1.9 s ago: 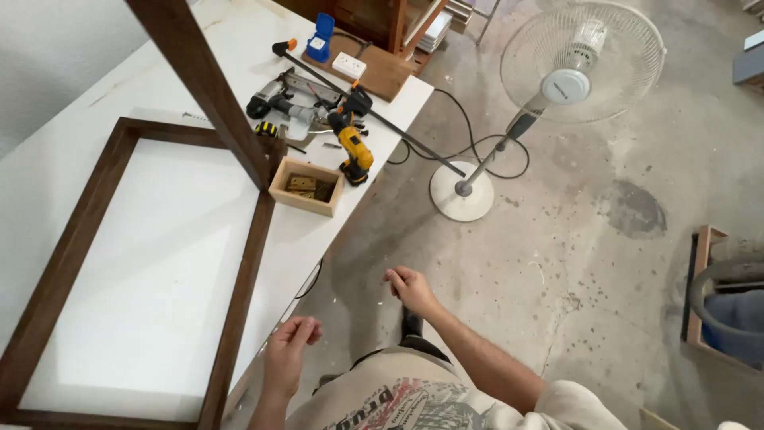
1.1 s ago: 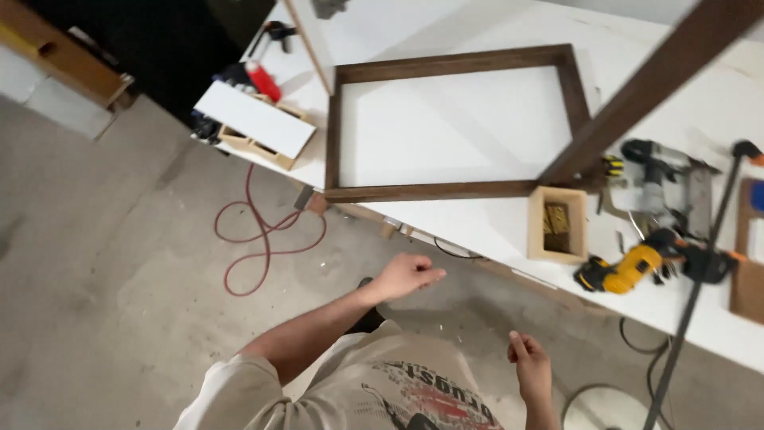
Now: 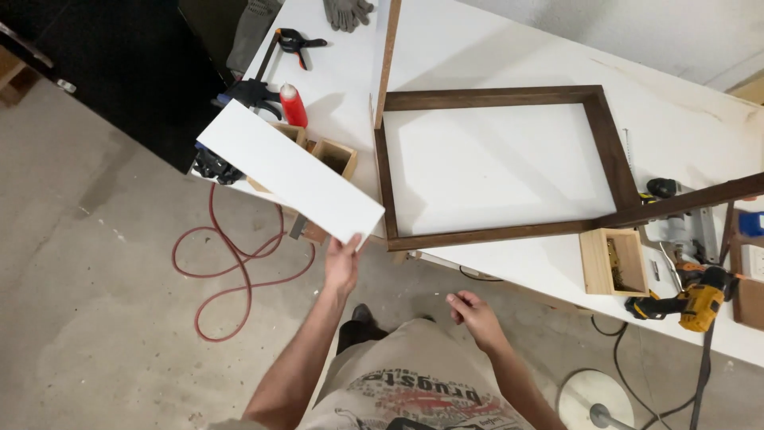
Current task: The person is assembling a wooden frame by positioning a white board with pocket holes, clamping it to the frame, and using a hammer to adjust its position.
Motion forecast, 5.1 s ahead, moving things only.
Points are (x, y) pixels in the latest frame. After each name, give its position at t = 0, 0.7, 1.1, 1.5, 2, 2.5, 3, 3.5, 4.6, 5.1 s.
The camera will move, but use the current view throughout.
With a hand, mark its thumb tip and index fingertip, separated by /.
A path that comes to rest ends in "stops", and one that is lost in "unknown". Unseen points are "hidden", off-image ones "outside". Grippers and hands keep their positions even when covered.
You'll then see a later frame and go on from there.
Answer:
white board with pocket holes: (290, 172) (504, 275) (520, 215) (498, 220) (509, 201) (450, 177) (425, 155) (423, 150) stops
left hand: (358, 235)/(349, 220) (387, 181)/(401, 175) (454, 212)/(450, 211) (449, 231)/(442, 235) (436, 209)/(428, 216) (426, 230)/(406, 207) (411, 242)/(399, 212) stops
right hand: (450, 296)/(458, 314) (516, 276)/(469, 259) (496, 248)/(491, 217) (472, 235)/(471, 229) (484, 199)/(474, 208) (438, 194)/(447, 202) (418, 174)/(427, 183) stops

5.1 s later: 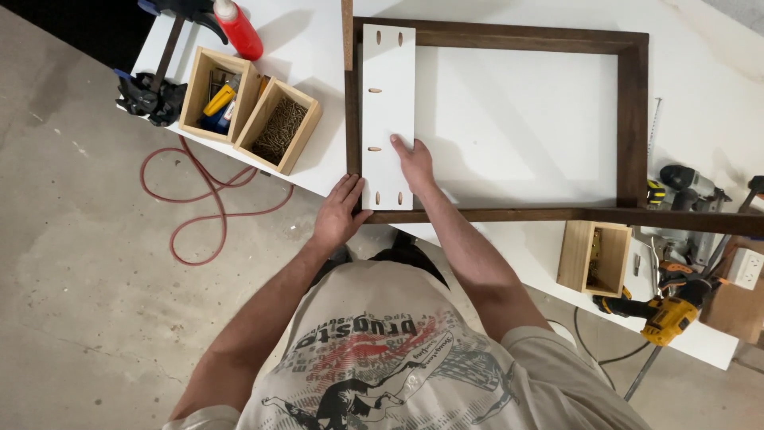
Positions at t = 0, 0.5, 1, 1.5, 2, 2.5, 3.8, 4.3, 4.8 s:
left hand: (372, 213)/(362, 180) (373, 213)/(363, 181) (415, 218)/(412, 199) (433, 203)/(417, 198) (434, 201)/(409, 205) (434, 202)/(412, 204) (368, 181)/(365, 157) (370, 212)/(363, 186) (370, 210)/(367, 187)
right hand: (391, 134)/(401, 146) (391, 133)/(398, 148) (396, 131)/(408, 143) (401, 120)/(415, 134) outside/(403, 5) outside/(397, 6) (400, 113)/(400, 119) (385, 163)/(401, 172) (391, 162)/(407, 175)

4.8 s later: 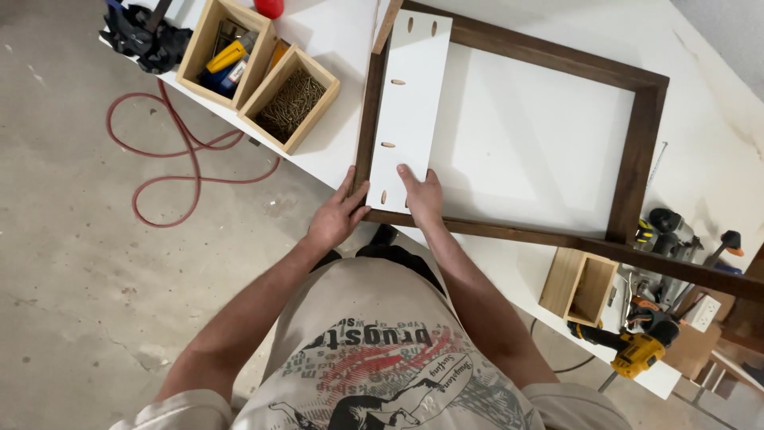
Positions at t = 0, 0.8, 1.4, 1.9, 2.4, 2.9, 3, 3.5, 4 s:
left hand: (368, 208)/(370, 184) (370, 208)/(373, 186) (371, 207)/(368, 178) (373, 187)/(352, 160) (434, 189)/(400, 138) (418, 178)/(395, 127) stops
right hand: (401, 163)/(413, 179) (401, 165)/(419, 179) (400, 164)/(428, 171) (393, 163)/(419, 169) (415, 137)/(421, 153) outside outside (427, 60)/(444, 61) (466, 17)/(479, 9)

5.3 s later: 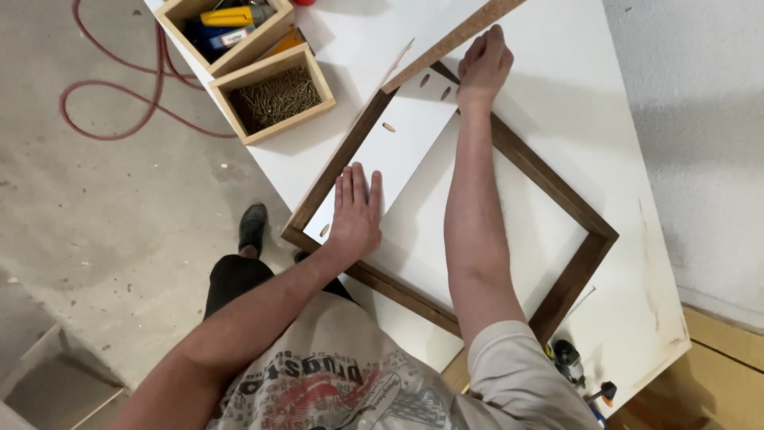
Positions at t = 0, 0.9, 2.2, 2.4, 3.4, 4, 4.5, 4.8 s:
left hand: (371, 222)/(375, 174) (373, 216)/(379, 175) (380, 237)/(369, 223) (378, 236)/(367, 221) (373, 231)/(365, 219) (379, 232)/(365, 218) (379, 234)/(369, 221) (392, 195)/(409, 181)
right hand: (494, 31)/(484, 66) (510, 85)/(485, 98) (417, 246)/(396, 247) (411, 240)/(397, 239) (372, 238)/(371, 234) (403, 243)/(396, 238) (406, 224)/(396, 218) (505, 137)/(465, 143)

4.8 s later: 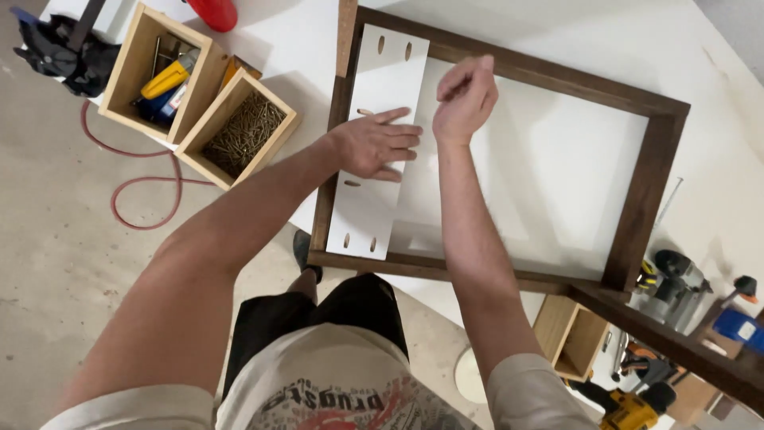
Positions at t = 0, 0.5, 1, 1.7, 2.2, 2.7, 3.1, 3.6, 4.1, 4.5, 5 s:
left hand: (402, 178)/(413, 155) (403, 178)/(407, 156) (416, 183)/(399, 166) (418, 171)/(387, 169) (417, 168)/(383, 166) (385, 136)/(326, 97) (382, 132)/(327, 103) (375, 135)/(323, 103) (373, 131)/(322, 102) (370, 120)/(325, 99) (361, 111)/(324, 92)
right hand: (490, 62)/(447, 91) outside/(409, 35) (374, 222)/(382, 259) (370, 226)/(372, 252) (432, 210)/(415, 242) (526, 109)/(502, 118) (481, 72)/(449, 72) (475, 49)/(442, 59) (465, 48)/(431, 66) (459, 55)/(436, 74) outside/(408, 25)

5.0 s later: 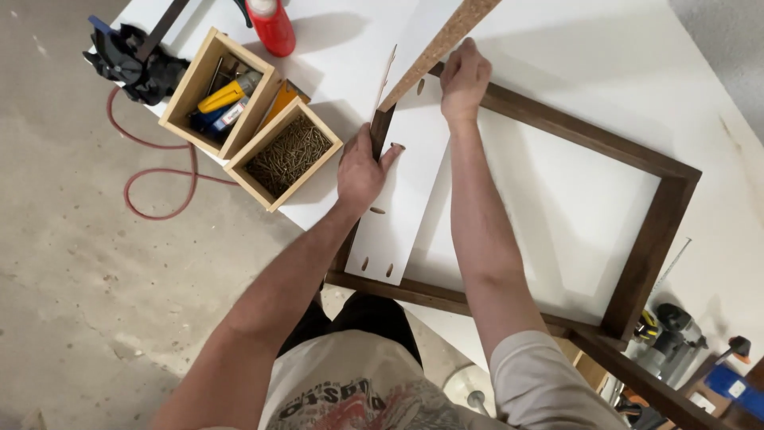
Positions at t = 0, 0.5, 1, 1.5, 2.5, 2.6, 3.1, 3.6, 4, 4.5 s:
workbench drawer: hidden hidden hidden hidden (247, 202) (247, 202) (247, 202) (247, 202) (257, 219) (280, 198)
left hand: (400, 147)/(365, 124) (399, 146)/(365, 122) (407, 151)/(363, 126) (408, 150)/(362, 123) (402, 156)/(364, 123) (406, 158)/(365, 121) (403, 155)/(364, 120) (369, 228)/(363, 207) (281, 238)/(285, 236) (294, 210)/(301, 204)
right hand: (469, 42)/(458, 78) (539, 111)/(508, 128) (527, 95)/(497, 119) (486, 61)/(467, 90) (482, 218)/(460, 225) (454, 210)/(429, 225) (463, 206)/(444, 218) (466, 194)/(440, 199) (491, 240)/(468, 246) (457, 333)/(442, 339)

